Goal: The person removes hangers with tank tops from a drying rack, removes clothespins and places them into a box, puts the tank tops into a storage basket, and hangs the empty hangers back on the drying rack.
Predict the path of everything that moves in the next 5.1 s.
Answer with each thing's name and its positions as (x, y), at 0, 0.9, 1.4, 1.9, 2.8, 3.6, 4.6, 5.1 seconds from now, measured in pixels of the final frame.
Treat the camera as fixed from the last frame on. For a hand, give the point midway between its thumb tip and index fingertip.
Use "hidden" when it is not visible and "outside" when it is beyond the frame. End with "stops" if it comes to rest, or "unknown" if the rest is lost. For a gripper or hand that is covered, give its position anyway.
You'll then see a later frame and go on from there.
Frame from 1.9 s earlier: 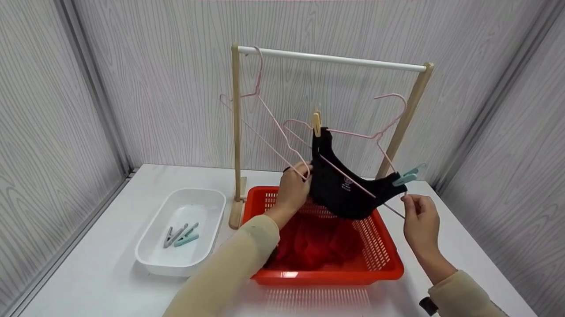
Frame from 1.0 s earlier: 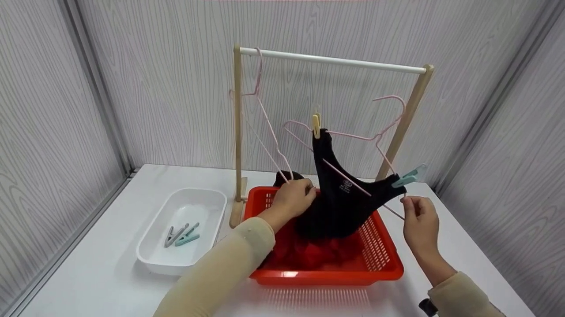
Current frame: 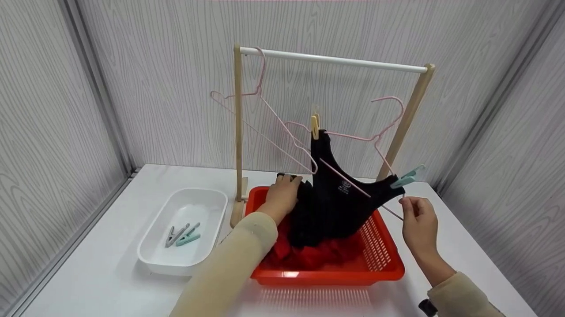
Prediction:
pink wire hanger: (365, 157) (365, 158) (366, 159) (366, 159) (366, 159) (367, 158) (377, 156) hidden
left hand: (294, 183) (299, 173) (311, 175) (318, 178) (303, 209) (309, 207) (297, 163) unknown

